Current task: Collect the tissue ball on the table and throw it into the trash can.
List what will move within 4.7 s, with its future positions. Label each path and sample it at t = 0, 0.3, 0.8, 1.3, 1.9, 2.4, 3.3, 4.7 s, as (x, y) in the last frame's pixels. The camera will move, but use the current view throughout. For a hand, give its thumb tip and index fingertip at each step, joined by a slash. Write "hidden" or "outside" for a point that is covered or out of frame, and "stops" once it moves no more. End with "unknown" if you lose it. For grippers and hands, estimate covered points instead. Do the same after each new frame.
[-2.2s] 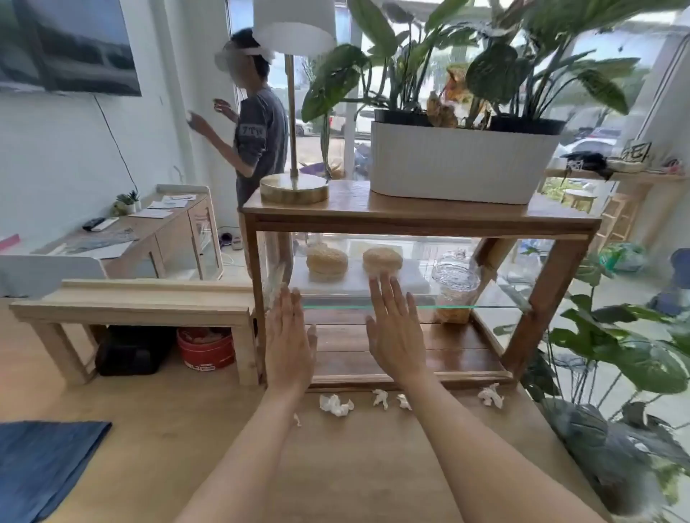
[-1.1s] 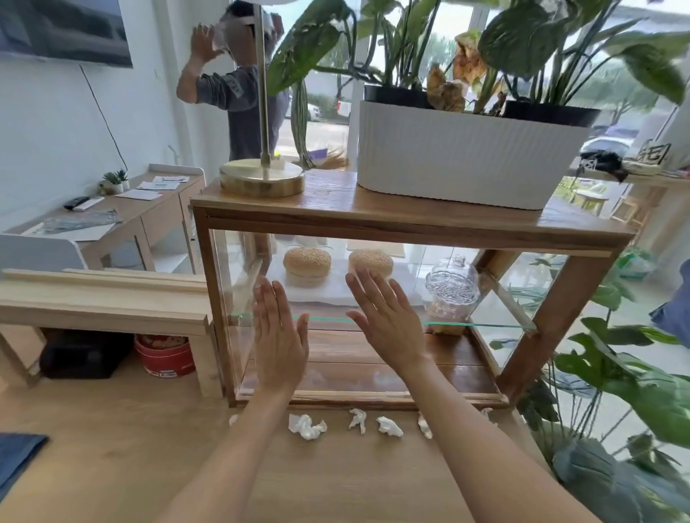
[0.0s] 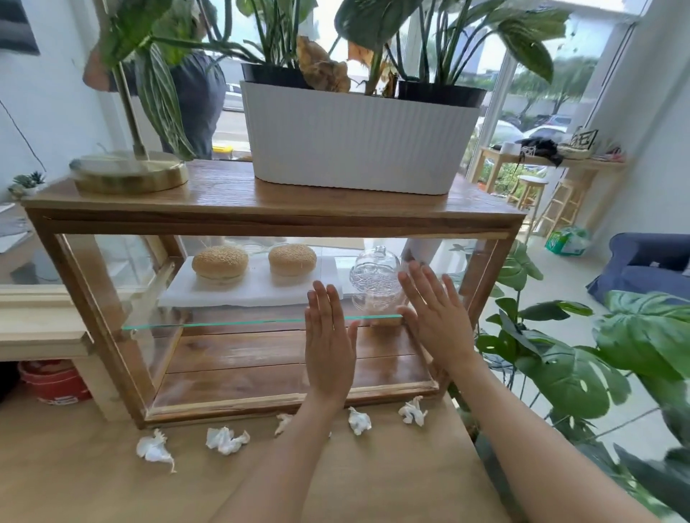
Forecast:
crumpled white tissue ball: (413, 411) (413, 411) (413, 411) (404, 426) (403, 502) outside outside outside
crumpled white tissue ball: (359, 422) (359, 422) (359, 422) (361, 428) (352, 481) outside outside outside
left hand: (355, 318)/(321, 285) (355, 320)/(326, 284) (350, 407)/(344, 397) (364, 436)/(365, 422) (332, 479)/(342, 481) outside outside outside
right hand: (403, 304)/(407, 267) (403, 305)/(407, 268) (430, 397)/(432, 374) (415, 435)/(404, 424) (414, 502)/(410, 500) outside unknown

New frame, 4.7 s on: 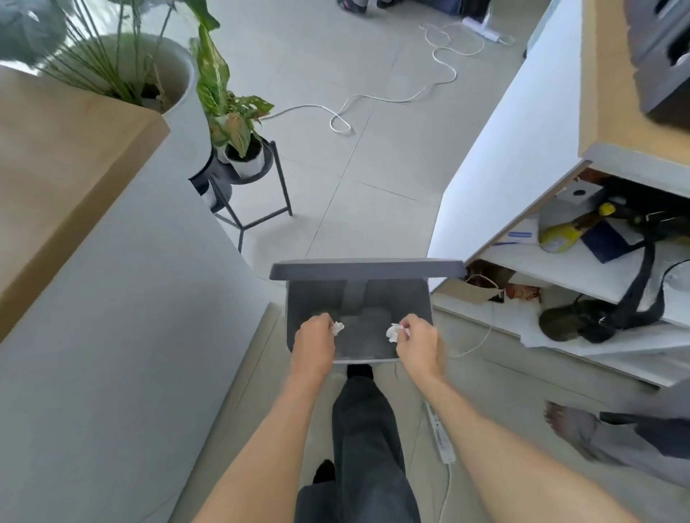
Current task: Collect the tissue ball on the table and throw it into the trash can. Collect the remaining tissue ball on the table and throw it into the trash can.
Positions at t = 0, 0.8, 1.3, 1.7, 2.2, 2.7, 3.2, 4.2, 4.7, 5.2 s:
crumpled white tissue ball: outside outside outside outside outside outside outside outside (217, 275) (324, 325)
crumpled white tissue ball: outside outside outside outside outside outside outside (58, 213) (307, 253) (372, 314)
left hand: (323, 329)/(327, 333) (325, 342)/(306, 323) (197, 226)/(155, 190) outside outside outside outside outside (191, 276)/(208, 276) (302, 327)/(311, 326)
right hand: (406, 328)/(403, 329) (367, 334)/(379, 321) (271, 227)/(289, 205) outside/(60, 122) outside outside outside (65, 215)/(73, 222) (319, 248)/(312, 247) (386, 316)/(380, 316)

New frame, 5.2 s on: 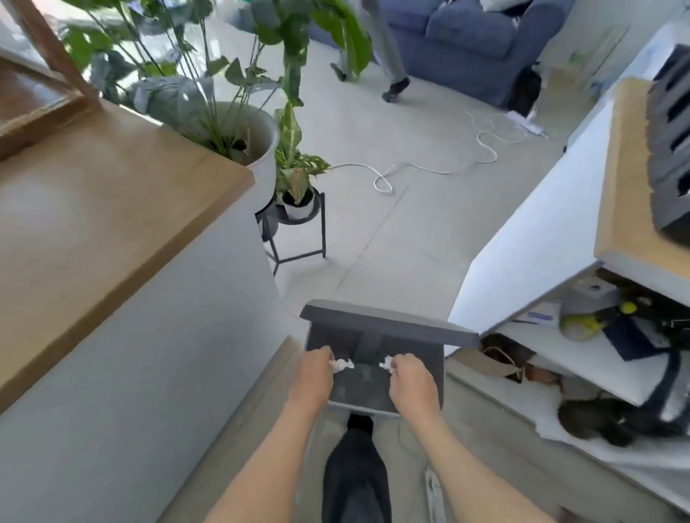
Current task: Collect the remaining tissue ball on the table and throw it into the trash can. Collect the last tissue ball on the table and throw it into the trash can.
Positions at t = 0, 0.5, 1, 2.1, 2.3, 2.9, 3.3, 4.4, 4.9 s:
crumpled white tissue ball: (387, 364) (380, 384) hidden hidden hidden hidden hidden hidden hidden
white tissue ball with a tail: outside outside outside outside outside outside outside (236, 288) (327, 362)
small white tissue ball: outside outside outside outside outside outside outside (323, 272) (380, 360)
left hand: (322, 363)/(329, 363) (360, 379)/(338, 339) (341, 353)/(323, 317) outside outside outside outside (205, 290)/(223, 288) (308, 357)/(315, 354)
right hand: (400, 368)/(394, 368) (389, 407)/(401, 367) (389, 377)/(405, 342) outside outside outside outside (337, 270)/(325, 269) (394, 359)/(385, 357)

